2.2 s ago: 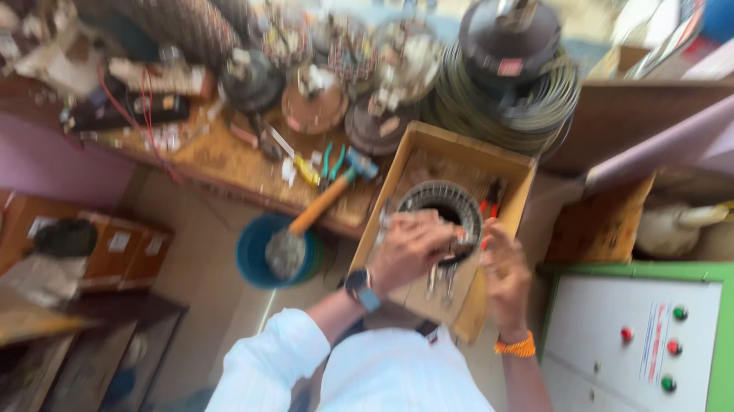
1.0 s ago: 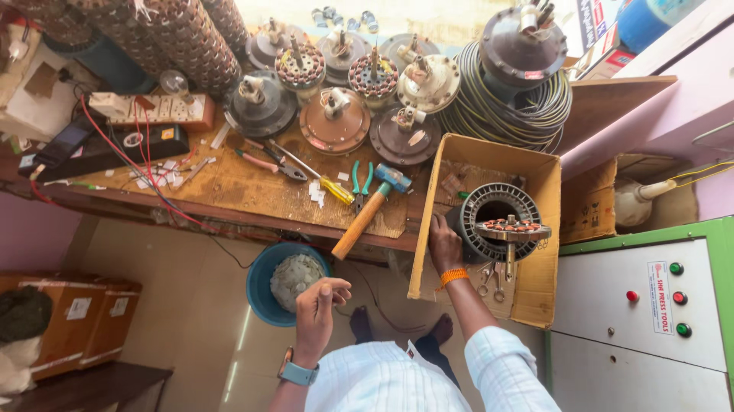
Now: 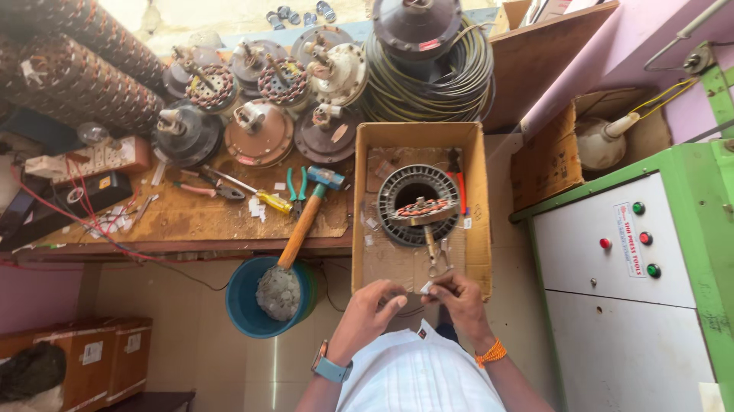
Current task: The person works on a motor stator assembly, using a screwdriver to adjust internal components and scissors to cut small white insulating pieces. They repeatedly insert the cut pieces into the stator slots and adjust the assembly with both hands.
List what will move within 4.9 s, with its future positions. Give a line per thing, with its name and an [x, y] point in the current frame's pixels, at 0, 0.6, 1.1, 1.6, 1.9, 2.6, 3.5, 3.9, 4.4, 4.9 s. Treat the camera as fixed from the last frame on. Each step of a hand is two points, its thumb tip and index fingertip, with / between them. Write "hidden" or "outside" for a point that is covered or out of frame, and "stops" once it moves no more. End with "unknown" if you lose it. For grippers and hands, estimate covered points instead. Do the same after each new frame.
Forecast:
steel scissors: [439, 259] [439, 259] [439, 259] [447, 262] [453, 278] [497, 284] [431, 294] [432, 291] [432, 288] [488, 248]
small white insulating piece: [427, 288] [432, 280] [391, 278] [359, 278] [344, 274] [381, 266] [403, 252] [406, 248] [402, 246] [414, 256]
left hand: [403, 300]/[401, 292] [420, 288]/[414, 286] [390, 285]/[383, 267] [368, 279]/[366, 275] [358, 274]/[360, 262] [393, 258]/[399, 253] [409, 243]/[410, 245] [409, 242]/[410, 243] [406, 238]/[409, 241] [413, 242]/[418, 242]
right hand: [434, 287]/[432, 284] [430, 285]/[431, 282] [460, 254]/[460, 246] [443, 278]/[456, 264] [453, 301]/[478, 268] [466, 312]/[467, 302] [430, 340]/[416, 307] [430, 339]/[419, 306] [433, 335]/[424, 310] [428, 271]/[438, 240]

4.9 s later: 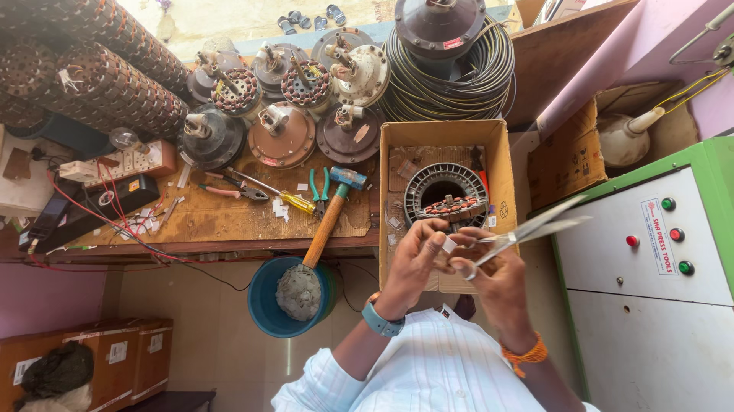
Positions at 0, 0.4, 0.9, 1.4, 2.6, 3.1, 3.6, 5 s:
steel scissors: [516, 237] [506, 260] [510, 217] [491, 219] [447, 276] [449, 278] [451, 279] [472, 262]
small white insulating piece: [448, 245] [448, 242] [455, 244] [454, 250] [420, 238] [418, 237] [426, 239] [413, 232]
left hand: [439, 233]/[443, 234] [438, 236]/[438, 243] [457, 247]/[446, 259] [449, 257]/[457, 235] [417, 231]/[418, 228] [415, 231]/[418, 232] [420, 232]/[422, 231] [409, 225]/[413, 225]
right hand: [456, 262]/[464, 231] [448, 249]/[465, 239] [465, 250]/[477, 236] [460, 257]/[466, 243] [456, 327]/[438, 297] [455, 321]/[444, 305] [457, 325]/[438, 300] [467, 311]/[441, 276]

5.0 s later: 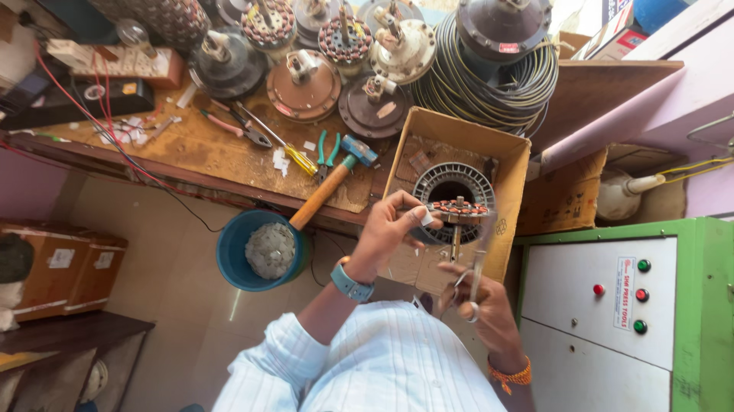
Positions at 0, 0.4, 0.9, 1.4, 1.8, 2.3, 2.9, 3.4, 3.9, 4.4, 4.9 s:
steel scissors: [478, 263] [513, 253] [513, 248] [528, 234] [493, 229] [447, 266] [445, 265] [436, 268] [502, 230] [535, 206] [539, 208]
copper-wound stator with shaft: [459, 213] [459, 213] [459, 213] [459, 213] [459, 213] [459, 213] [459, 213] [459, 213] [459, 213] [453, 213] [468, 226]
small white insulating piece: [425, 217] [430, 215] [436, 224] [461, 255] [457, 244] [437, 217] [435, 215] [419, 222] [388, 224] hidden hidden
red-handled pliers: [498, 173] [498, 173] [498, 173] [498, 173] [498, 173] [498, 173] [498, 173] [498, 173] [498, 173] [490, 169] [481, 165]
left hand: [424, 209]/[427, 210] [429, 218]/[429, 199] [432, 223]/[436, 223] [466, 261]/[472, 241] [453, 235]/[456, 228] [434, 212]/[436, 209] [433, 211]/[434, 210] [418, 216]/[421, 218] [389, 221]/[391, 220] [383, 238]/[382, 231] [386, 241]/[387, 234]
right hand: [460, 309]/[439, 268] [462, 286]/[466, 246] [453, 274]/[465, 242] [471, 260]/[479, 246] [468, 261]/[462, 240] [440, 317]/[428, 285] [437, 316]/[426, 285] [432, 320]/[426, 300] [498, 250]/[506, 244] [501, 209]/[508, 204] [508, 214]/[498, 209]

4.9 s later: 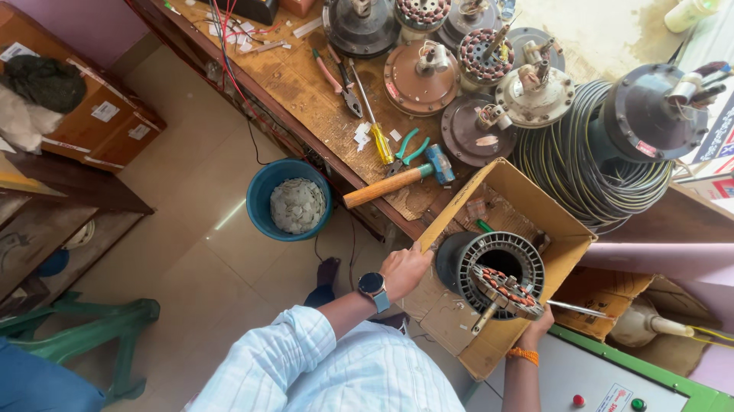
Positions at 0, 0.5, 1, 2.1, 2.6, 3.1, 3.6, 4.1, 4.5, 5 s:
grey ribbed plastic spool: [494, 272] [492, 270] [496, 268] [591, 373] [591, 331] [604, 306] [535, 235] [528, 217] [533, 226] [533, 226]
copper-wound stator with shaft: [505, 293] [496, 291] [495, 285] outside [615, 388] [636, 357] [547, 245] [539, 228] [542, 237] [542, 237]
red-handled pliers: [560, 251] [558, 245] [595, 248] stops
green-handled screwdriver: [483, 225] [484, 226] [485, 223] [506, 237] [482, 284] [479, 292] [465, 293] stops
left hand: [417, 264]/[422, 258] [414, 266]/[418, 258] [456, 265]/[453, 260] [486, 238]/[498, 226] [479, 276]/[492, 261] [480, 288]/[499, 272] [444, 288]/[444, 282] [393, 250]/[390, 249] [377, 241]/[379, 237] [356, 225]/[364, 236]
right hand: [537, 295]/[530, 286] [539, 297]/[543, 295] [553, 302]/[522, 283] outside [635, 406]/[638, 386] [661, 377]/[649, 354] [578, 257]/[557, 246] [567, 245]/[551, 237] [495, 280]/[489, 278] [471, 265]/[478, 261]

